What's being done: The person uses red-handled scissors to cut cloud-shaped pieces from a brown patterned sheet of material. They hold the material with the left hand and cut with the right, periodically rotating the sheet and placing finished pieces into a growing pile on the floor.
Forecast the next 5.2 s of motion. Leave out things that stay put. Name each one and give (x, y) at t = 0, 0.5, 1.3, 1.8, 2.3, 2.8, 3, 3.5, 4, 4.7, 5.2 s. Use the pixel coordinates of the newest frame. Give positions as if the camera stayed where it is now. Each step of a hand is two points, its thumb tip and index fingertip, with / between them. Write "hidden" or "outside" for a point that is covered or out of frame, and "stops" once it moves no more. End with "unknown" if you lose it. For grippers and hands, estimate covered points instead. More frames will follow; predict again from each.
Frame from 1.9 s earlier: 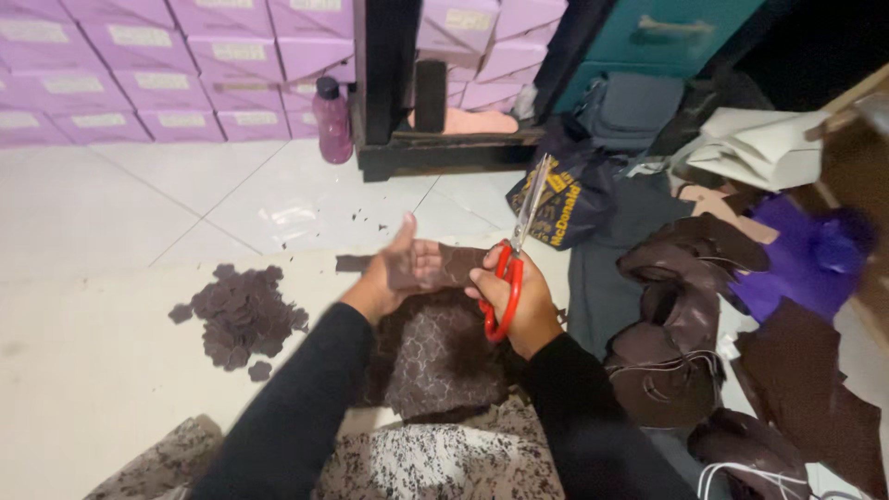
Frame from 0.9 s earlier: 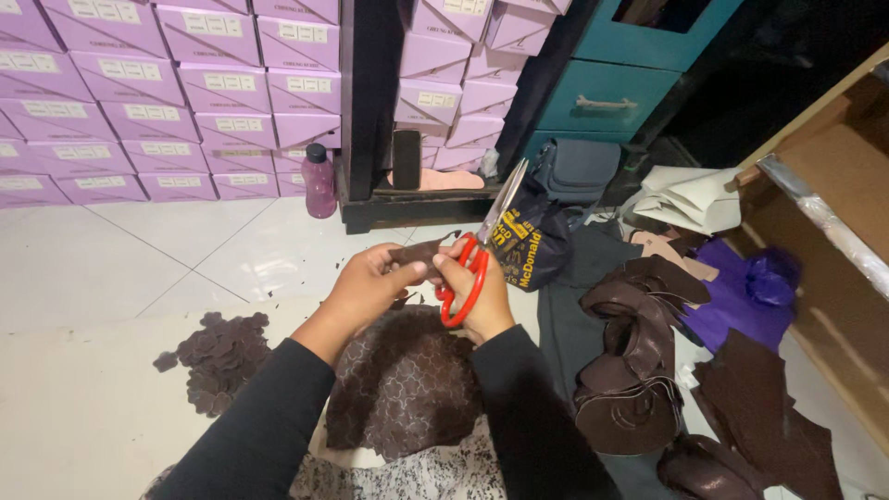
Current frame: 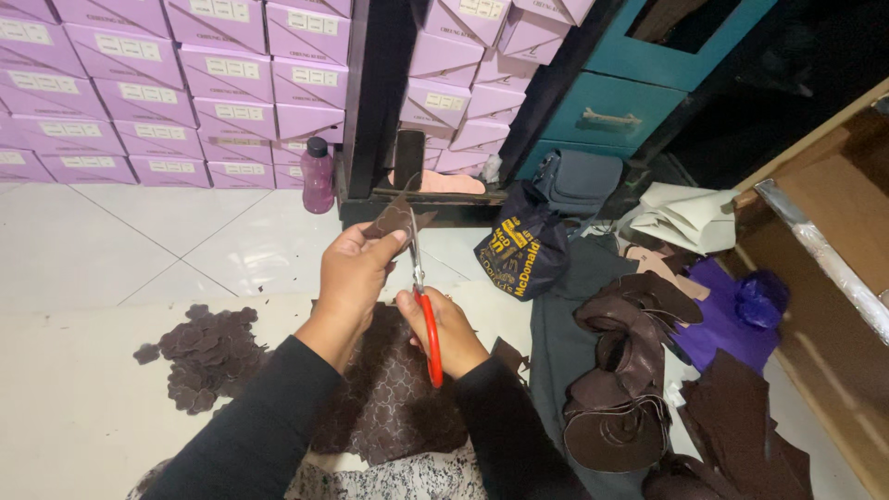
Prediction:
red-handled scissors: (421, 294) (427, 300) (437, 296) (440, 299) (446, 297) stops
small brown piece with flower outline: (393, 222) (400, 224) (405, 223) (407, 222) (413, 229) (412, 232) (412, 232) (423, 246) stops
left hand: (400, 234)/(394, 229) (406, 237)/(403, 229) (412, 235)/(409, 231) (412, 236)/(408, 230) (421, 243)/(416, 237) (418, 242)/(413, 237) (419, 238)/(417, 238) (431, 253)/(429, 256) (430, 250)/(428, 253) (417, 243)/(425, 246) (423, 246)/(431, 247)
right hand: (403, 293)/(405, 315) (411, 298)/(410, 320) (422, 298)/(428, 331) (424, 302)/(428, 333) (433, 303)/(435, 328) (434, 305)/(439, 335) (433, 309)/(436, 331) (440, 302)/(441, 331) (433, 301)/(434, 332) (436, 304)/(444, 336) (438, 308)/(439, 333)

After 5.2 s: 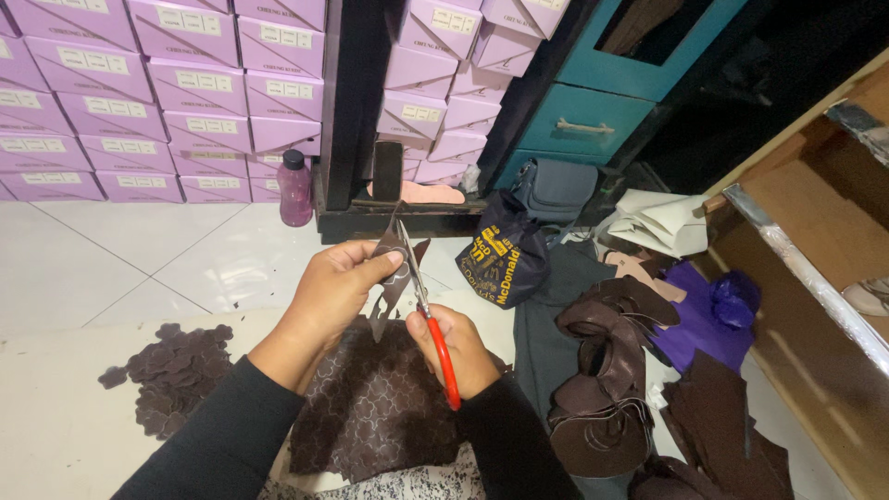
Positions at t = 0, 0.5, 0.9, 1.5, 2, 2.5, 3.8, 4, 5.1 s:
small brown piece with flower outline: (393, 253) (386, 256) (376, 261) (400, 249) (386, 246) stops
left hand: (395, 258)/(404, 258) (390, 258)/(396, 261) (382, 264)/(389, 267) (419, 265)/(432, 284) (394, 254)/(389, 251) stops
right hand: (411, 316)/(414, 341) (411, 321)/(417, 346) (409, 327)/(420, 352) (416, 309)/(413, 331) (406, 311)/(407, 341) (406, 314)/(407, 339) (408, 321)/(415, 339) (408, 323)/(415, 322) (415, 313)/(411, 336)

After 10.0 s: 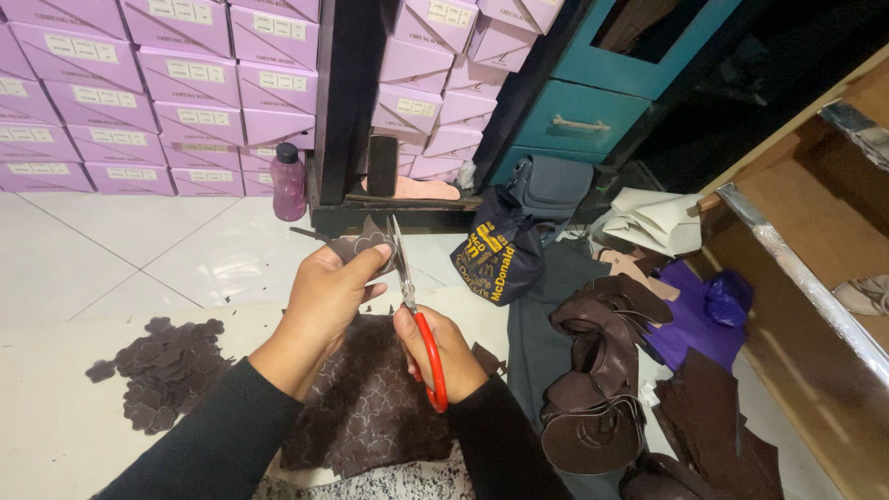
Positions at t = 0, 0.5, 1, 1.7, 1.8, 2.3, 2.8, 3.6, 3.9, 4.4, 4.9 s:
small brown piece with flower outline: (367, 249) (370, 250) (377, 247) (377, 244) (377, 244) (372, 243) (369, 239) (367, 246) (371, 248) (384, 250) (383, 245)
right hand: (402, 309)/(405, 343) (409, 306)/(406, 335) (402, 316)/(403, 339) (398, 312)/(398, 342) (398, 310)/(398, 342) (399, 309)/(404, 348) (394, 317)/(399, 346) (401, 322)/(412, 352) (400, 328)/(409, 349) (412, 317)/(413, 346) (405, 313)/(409, 346)

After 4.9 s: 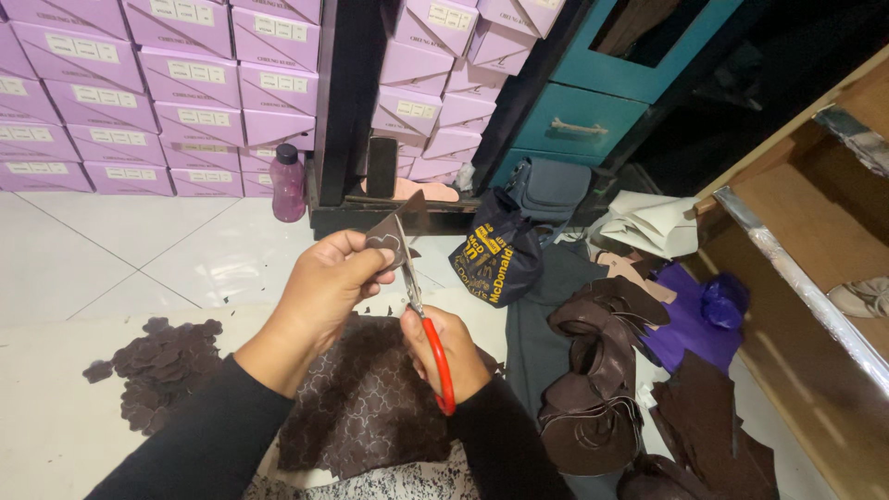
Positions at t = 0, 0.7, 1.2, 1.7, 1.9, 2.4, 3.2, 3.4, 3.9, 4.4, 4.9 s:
small brown piece with flower outline: (386, 244) (386, 245) (377, 259) (377, 258) (376, 259) (374, 261) (372, 258) (369, 263) (376, 244) stops

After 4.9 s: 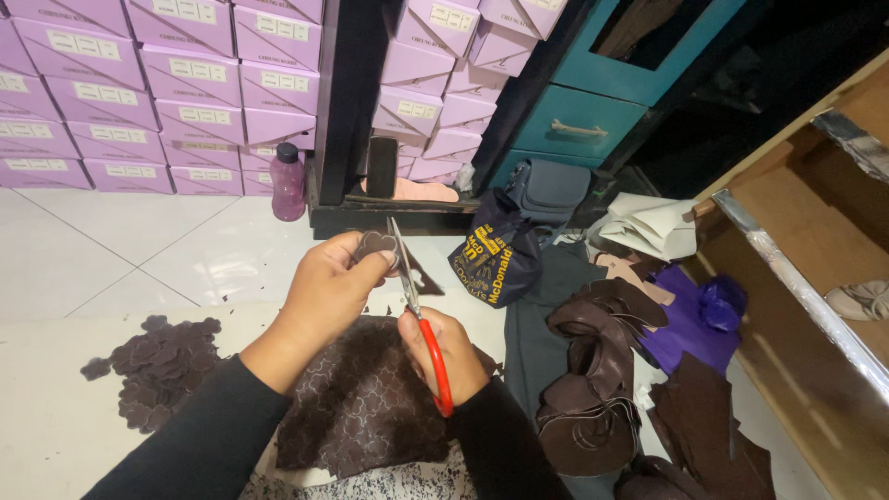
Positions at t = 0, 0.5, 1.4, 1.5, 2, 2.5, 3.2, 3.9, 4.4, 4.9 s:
red-handled scissors: (417, 311) (416, 307) (451, 307) (468, 303) (511, 293) (484, 356) (521, 420) (493, 401) (485, 397) (478, 391)
small brown piece with flower outline: (378, 249) (383, 253) (382, 265) (364, 270) (277, 329) (197, 382) stops
brown patterned sheet: (361, 394) (361, 394) (361, 394) (361, 394) (361, 394) (377, 399) (373, 411) (367, 417) stops
brown offcut scrap: hidden hidden hidden hidden hidden hidden hidden hidden (379, 443) (371, 410)
left hand: (387, 257)/(395, 257) (392, 258)/(401, 255) (398, 275)/(403, 273) (376, 278)/(375, 274) (192, 323)/(170, 315) (337, 398)/(326, 381) (347, 421)/(335, 406) (398, 444)/(392, 386) (381, 437)/(385, 428) (376, 400)/(385, 393)
right hand: (403, 316)/(411, 346) (404, 312)/(409, 344) (447, 296)/(431, 329) (469, 293)/(449, 324) (524, 275)/(486, 313) (466, 378)/(496, 388) (507, 445)/(533, 432) (477, 421)/(521, 423) (470, 421)/(506, 417) (464, 416)/(506, 411)

